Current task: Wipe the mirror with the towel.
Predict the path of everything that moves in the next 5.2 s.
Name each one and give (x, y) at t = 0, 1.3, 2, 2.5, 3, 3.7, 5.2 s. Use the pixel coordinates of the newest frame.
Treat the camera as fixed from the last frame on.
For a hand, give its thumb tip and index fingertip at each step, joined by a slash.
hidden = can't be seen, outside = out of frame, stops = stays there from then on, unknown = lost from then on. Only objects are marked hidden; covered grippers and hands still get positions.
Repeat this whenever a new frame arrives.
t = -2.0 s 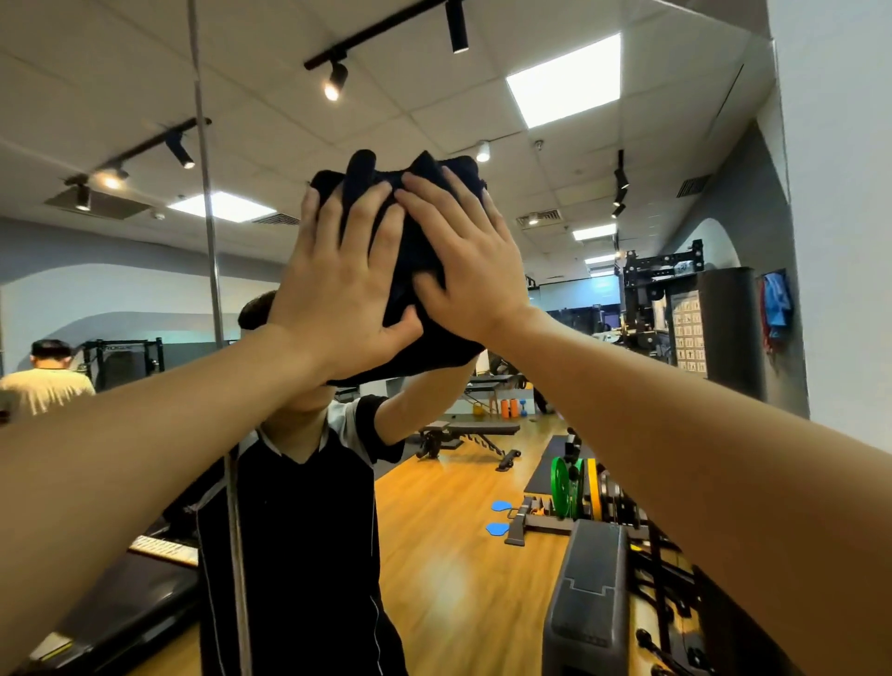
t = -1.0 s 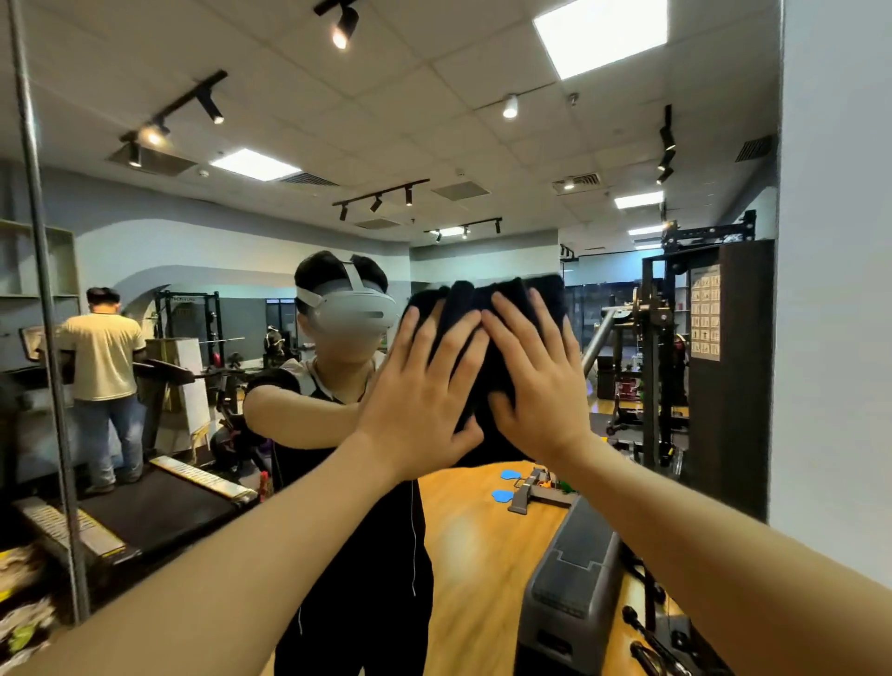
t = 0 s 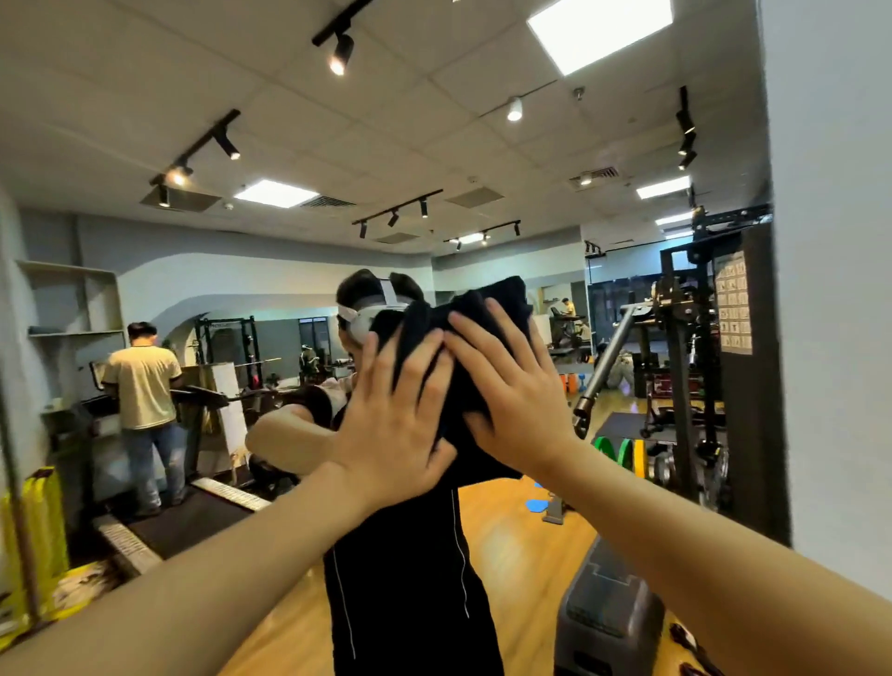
dark navy towel: (457, 386) (666, 138) (445, 145) (275, 150) (130, 140) outside outside
left hand: (441, 435)/(440, 350) (645, 146)/(648, 77) (410, 158)/(414, 83) (223, 162)/(228, 79) (83, 144)/(77, 63) outside outside
right hand: (473, 390)/(453, 328) (668, 126)/(665, 66) (448, 130)/(437, 64) (261, 136)/(245, 63) (74, 123)/(91, 55) outside outside

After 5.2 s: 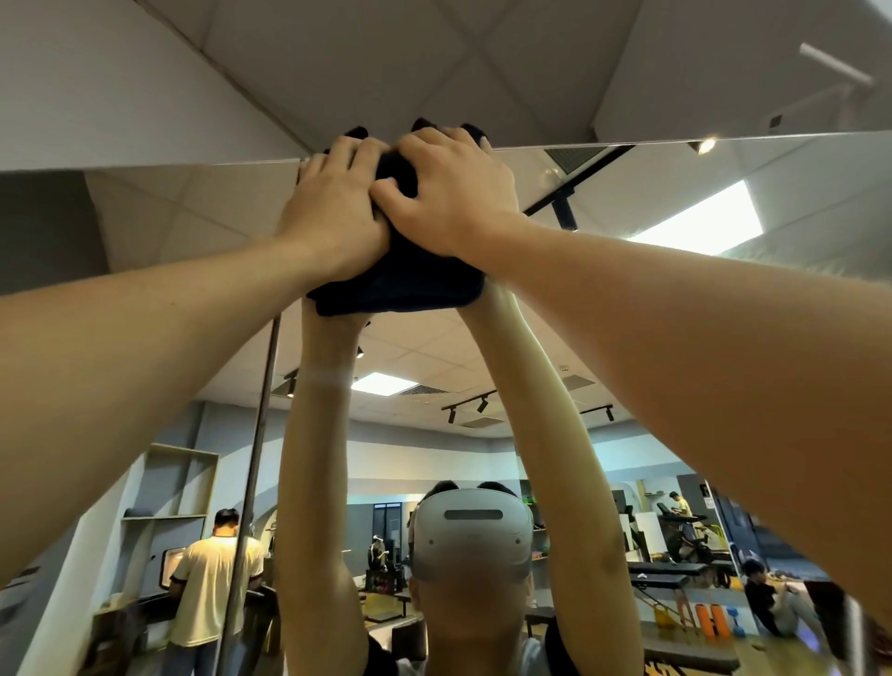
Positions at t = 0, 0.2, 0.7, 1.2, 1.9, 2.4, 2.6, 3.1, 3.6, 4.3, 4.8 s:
dark navy towel: (400, 227) (441, 223) (612, 208) (759, 196) outside outside outside outside (672, 299) (890, 369) (455, 293)
left hand: (385, 193)/(383, 155) (430, 193)/(427, 149) (615, 178)/(598, 139) (777, 167)/(738, 131) outside outside outside outside (643, 287)/(633, 237) (875, 355)/(847, 315) (431, 272)/(420, 235)
right hand: (381, 173)/(399, 175) (429, 168)/(443, 171) (619, 150)/(616, 156) (778, 141)/(753, 143) outside outside outside outside (683, 272)/(659, 225) outside/(864, 297) (442, 275)/(441, 232)

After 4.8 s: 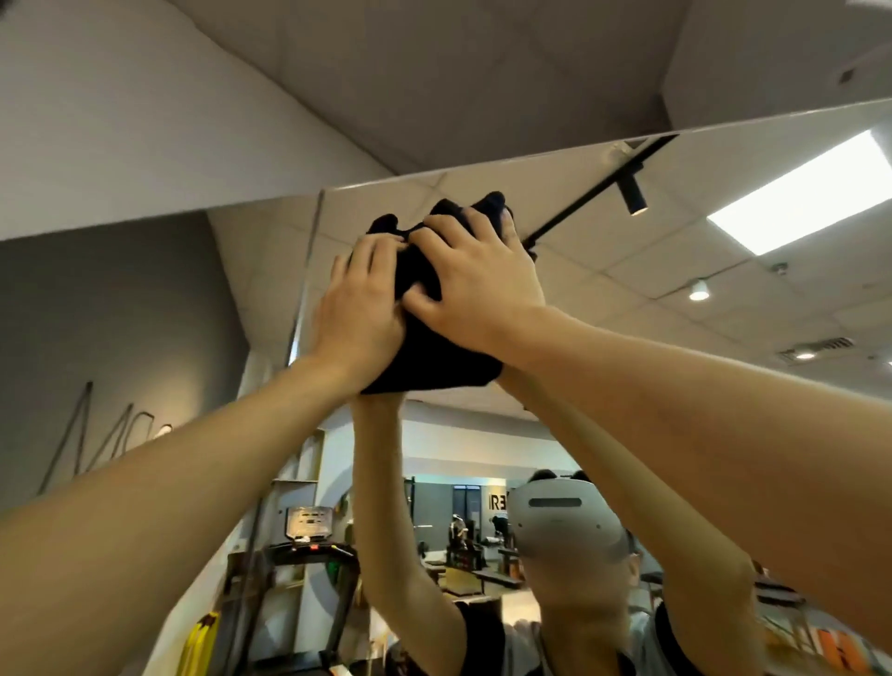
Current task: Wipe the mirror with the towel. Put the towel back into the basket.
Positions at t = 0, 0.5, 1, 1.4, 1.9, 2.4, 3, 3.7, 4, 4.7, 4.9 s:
dark navy towel: (429, 300) (317, 274) (476, 220) (697, 254) (708, 354) (705, 625) hidden hidden hidden hidden hidden
left hand: (402, 284)/(401, 252) (284, 254)/(285, 223) (450, 188)/(455, 145) (675, 232)/(680, 194) (662, 355)/(665, 290) (651, 564)/(632, 465) unknown
right hand: (412, 286)/(420, 248) (289, 252)/(305, 222) (466, 186)/(480, 159) (702, 232)/(705, 192) (721, 350)/(716, 250) (722, 542)/(679, 459) unknown

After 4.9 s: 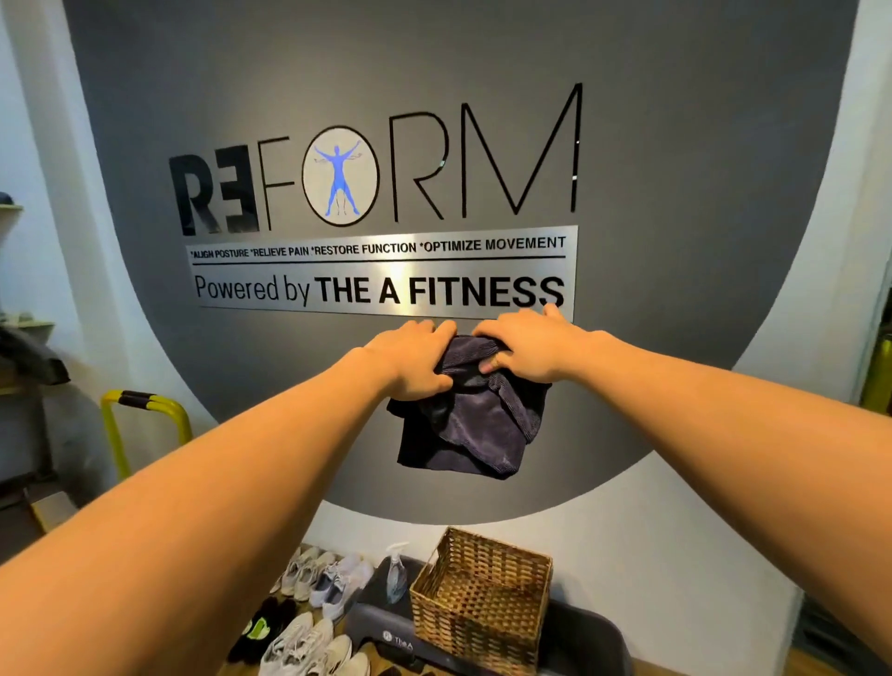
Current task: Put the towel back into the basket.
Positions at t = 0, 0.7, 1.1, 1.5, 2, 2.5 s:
dark navy towel: (467, 406) (470, 421) (485, 458) (486, 540) (489, 588) (493, 602)
left hand: (452, 377)/(446, 345) (478, 404)/(464, 396) (484, 443)/(479, 437) (486, 522)/(484, 518) (477, 593)/(487, 571) (476, 621)/(486, 611)
right hand: (476, 362)/(475, 343) (479, 398)/(482, 391) (489, 455)/(495, 443) (491, 533)/(495, 522) (496, 590)/(499, 568) (492, 621)/(497, 605)

